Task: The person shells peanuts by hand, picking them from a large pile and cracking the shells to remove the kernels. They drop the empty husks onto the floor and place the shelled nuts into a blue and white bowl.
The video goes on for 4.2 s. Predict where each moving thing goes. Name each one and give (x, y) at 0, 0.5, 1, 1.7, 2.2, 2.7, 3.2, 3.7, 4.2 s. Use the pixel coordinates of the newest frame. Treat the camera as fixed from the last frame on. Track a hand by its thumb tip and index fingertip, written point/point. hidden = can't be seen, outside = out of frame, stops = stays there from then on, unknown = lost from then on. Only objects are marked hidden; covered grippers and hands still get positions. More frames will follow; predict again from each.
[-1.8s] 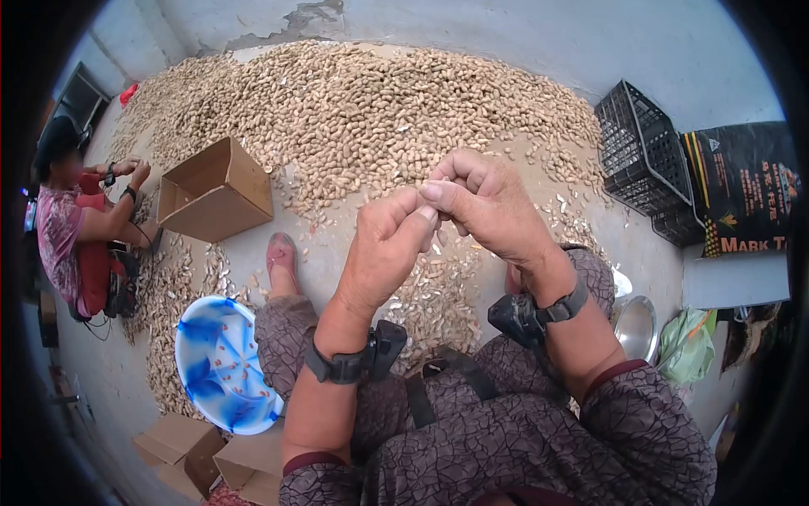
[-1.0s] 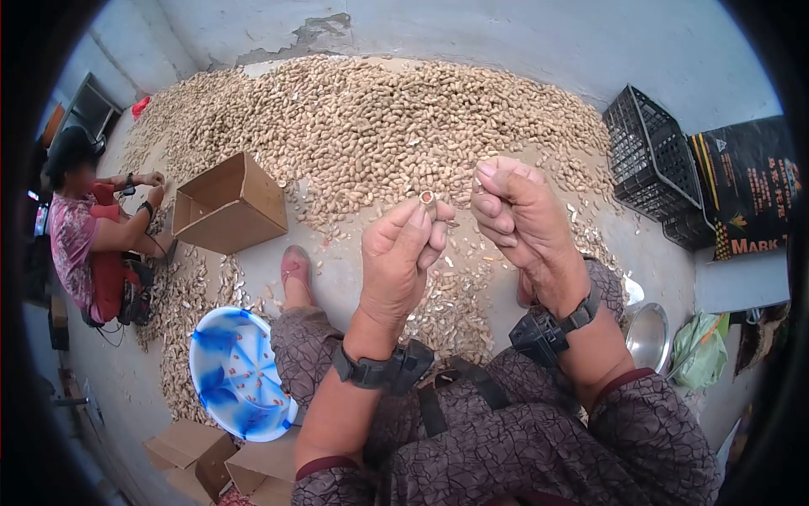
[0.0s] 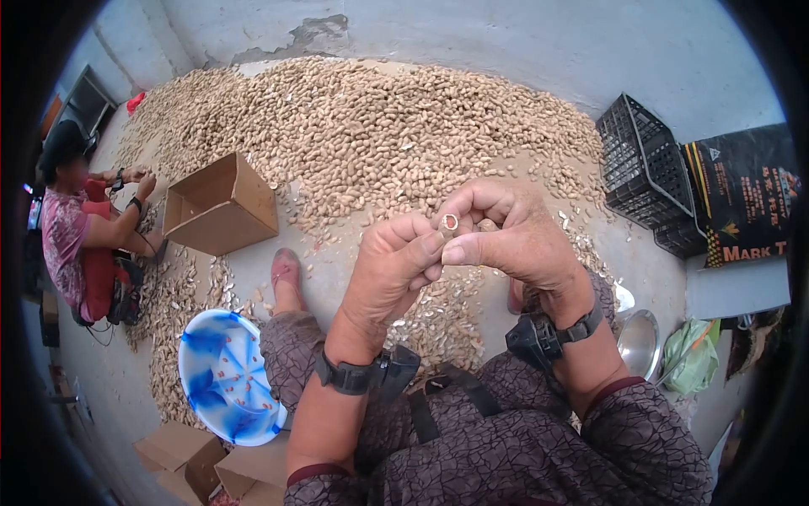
peanut pod: (449, 224) (449, 234) (438, 240) (423, 222) (423, 222) hidden hidden hidden hidden
left hand: (437, 231)/(442, 244) (420, 213)/(449, 250) (423, 215)/(446, 247) (404, 205)/(430, 223) (416, 225)/(441, 217) (411, 227)/(424, 217) (458, 246)/(469, 246) (418, 213)/(434, 207) (413, 212)/(429, 216)
right hand: (448, 245)/(450, 232) (444, 244)/(465, 246) (444, 246)/(446, 248) (432, 225)/(431, 228) (444, 223)/(436, 227) (441, 221)/(452, 231) (447, 186)/(443, 240) (452, 216)/(443, 219) (444, 211)/(438, 206)

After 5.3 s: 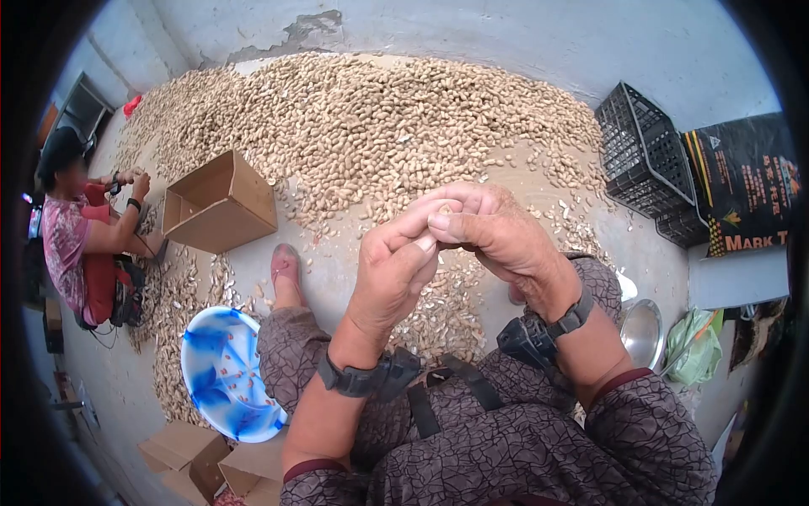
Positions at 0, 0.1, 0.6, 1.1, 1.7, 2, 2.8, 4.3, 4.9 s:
peanut pod: (442, 215) (444, 214) (448, 215) (452, 215) (430, 187) (437, 200) (416, 203) hidden hidden
left hand: (431, 237)/(452, 210) (438, 244)/(459, 211) (438, 242)/(463, 207) (457, 246)/(464, 226) (423, 187)/(450, 181) (429, 202)/(449, 189) (409, 192)/(426, 219) (279, 206)/(345, 200) (338, 210)/(361, 211)
right hand: (438, 220)/(420, 217) (440, 221)/(419, 216) (443, 223)/(416, 225) (438, 228)/(421, 225) (448, 188)/(440, 207) (445, 191)/(444, 207) (427, 203)/(431, 214) (500, 230)/(512, 233) (495, 201)/(498, 208)

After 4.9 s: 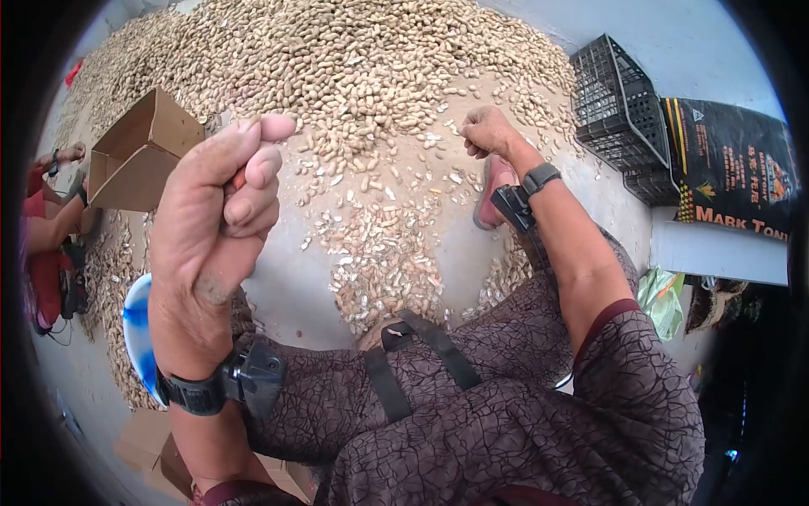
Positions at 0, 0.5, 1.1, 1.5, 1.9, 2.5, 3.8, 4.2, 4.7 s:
peanut pod: hidden hidden hidden hidden hidden hidden (340, 119) (362, 104) (420, 97)
handful of unshelled peanuts: hidden hidden (453, 167) (434, 171) (442, 158) (440, 156) (396, 140) hidden hidden
left hand: (249, 126)/(285, 126) (261, 143)/(282, 148) (292, 138)/(310, 145) (296, 132)/(303, 140) (300, 138)/(309, 150) (291, 137)/(303, 148) (325, 114)/(341, 114) (357, 116)/(373, 120) (409, 107)/(411, 117)
right hand: (460, 129)/(463, 137) (445, 148)/(447, 145) (451, 156)/(445, 158) (431, 159)/(433, 162) (434, 147)/(436, 154) (440, 145)/(436, 148) (356, 107)/(347, 111) (388, 100)/(375, 104) (435, 92)/(424, 99)

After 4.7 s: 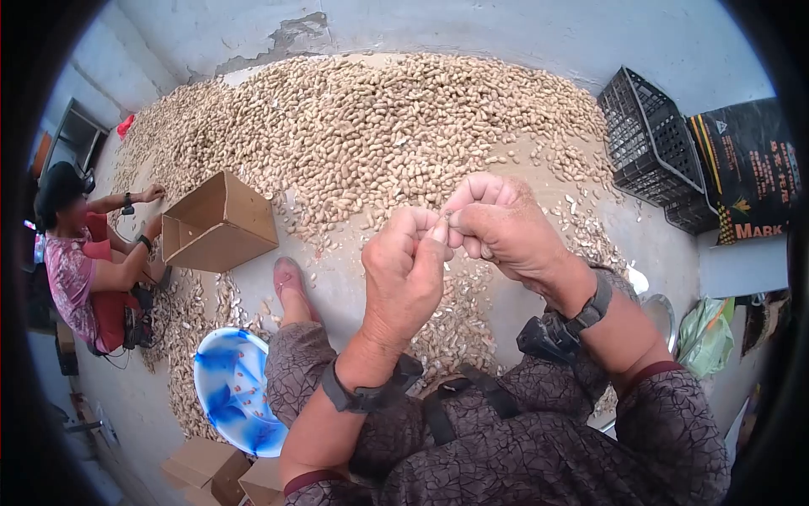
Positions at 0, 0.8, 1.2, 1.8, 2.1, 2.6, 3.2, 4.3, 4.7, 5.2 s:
peanut pod: hidden hidden hidden hidden hidden (475, 262) (462, 245) (437, 234) stops
handful of red peanut kernels: hidden hidden hidden (413, 263) hidden hidden hidden hidden (420, 274) (436, 282)
left hand: (439, 229)/(442, 235) (427, 216)/(450, 210) (444, 226)/(463, 200) (424, 237)/(440, 233) (431, 229)/(451, 228) (463, 243)/(468, 235) (464, 256)/(467, 244) (425, 239)/(463, 230) (424, 227)/(456, 211) (442, 229)/(472, 210)
right hand: (456, 217)/(449, 222) (474, 220)/(465, 227) (463, 215)/(454, 222) (472, 224)/(475, 230) (464, 186)/(463, 231) (445, 194)/(446, 238) (451, 202)/(442, 230) (437, 235)/(415, 230) (437, 226)/(416, 220) (445, 235)/(425, 239)

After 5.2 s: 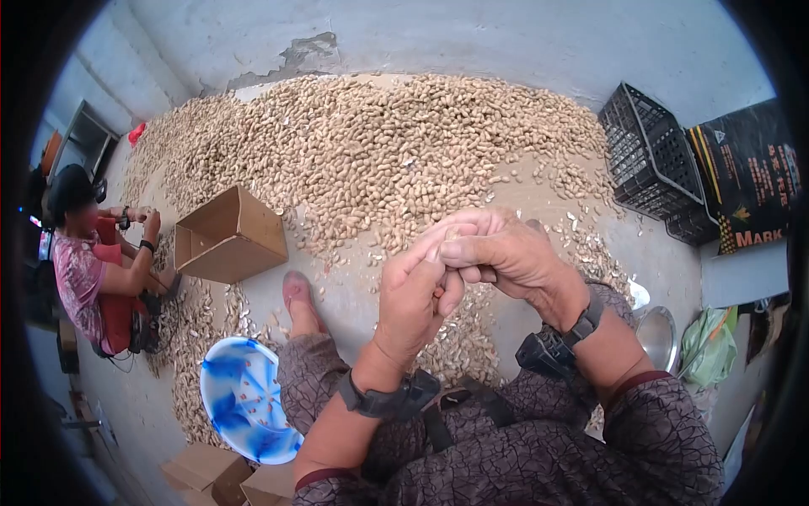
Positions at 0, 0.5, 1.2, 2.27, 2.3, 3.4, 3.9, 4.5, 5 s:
peanut pod: (442, 250) (452, 217) (436, 211) (409, 213) (411, 213) (424, 216) (433, 224) (442, 222) (374, 217)
handful of red peanut kernels: (439, 292) hidden hidden hidden hidden hidden hidden hidden (383, 253)
left hand: (444, 244)/(472, 227) (445, 224)/(467, 221) (430, 209)/(449, 195) (384, 207)/(416, 206) (389, 206)/(419, 207) (409, 218)/(425, 227) (428, 225)/(437, 222) (432, 216)/(452, 234) (364, 211)/(382, 216)
right hand: (446, 250)/(428, 254) (439, 221)/(423, 228) (447, 204)/(448, 220) (423, 212)/(421, 220) (424, 211)/(422, 219) (435, 201)/(437, 211) (429, 204)/(443, 217) (443, 193)/(450, 219) (445, 238)/(460, 254)

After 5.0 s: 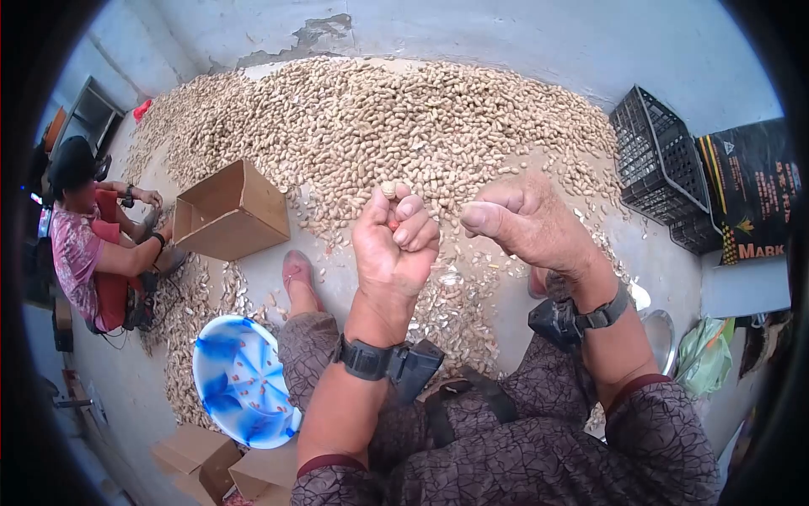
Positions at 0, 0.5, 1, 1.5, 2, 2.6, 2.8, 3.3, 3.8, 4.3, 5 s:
peanut pod: (389, 190) (444, 196) (456, 211) (471, 222) (468, 213) (457, 205) (466, 206) (466, 199) (458, 192) (436, 189) (449, 198)
handful of red peanut kernels: (396, 228) (432, 236) hidden hidden hidden hidden hidden (447, 241) hidden hidden (431, 223)
left hand: (379, 183)/(398, 189) (424, 190)/(442, 209) (440, 195)/(458, 213) (462, 206)/(471, 232) (449, 198)/(466, 224) (439, 187)/(467, 201) (439, 187)/(477, 199) (442, 191)/(480, 199) (452, 191)/(474, 194) (429, 183)/(452, 179) (417, 188)/(445, 210)
right hand: (467, 212)/(480, 232) (453, 199)/(450, 200) (468, 216)/(463, 209) (480, 224)/(485, 225) (474, 223)/(479, 220) (457, 225)/(449, 207) (458, 219)/(444, 201) (464, 213)/(460, 208) (468, 183)/(471, 215) (447, 189)/(441, 202) (465, 209)/(462, 199)

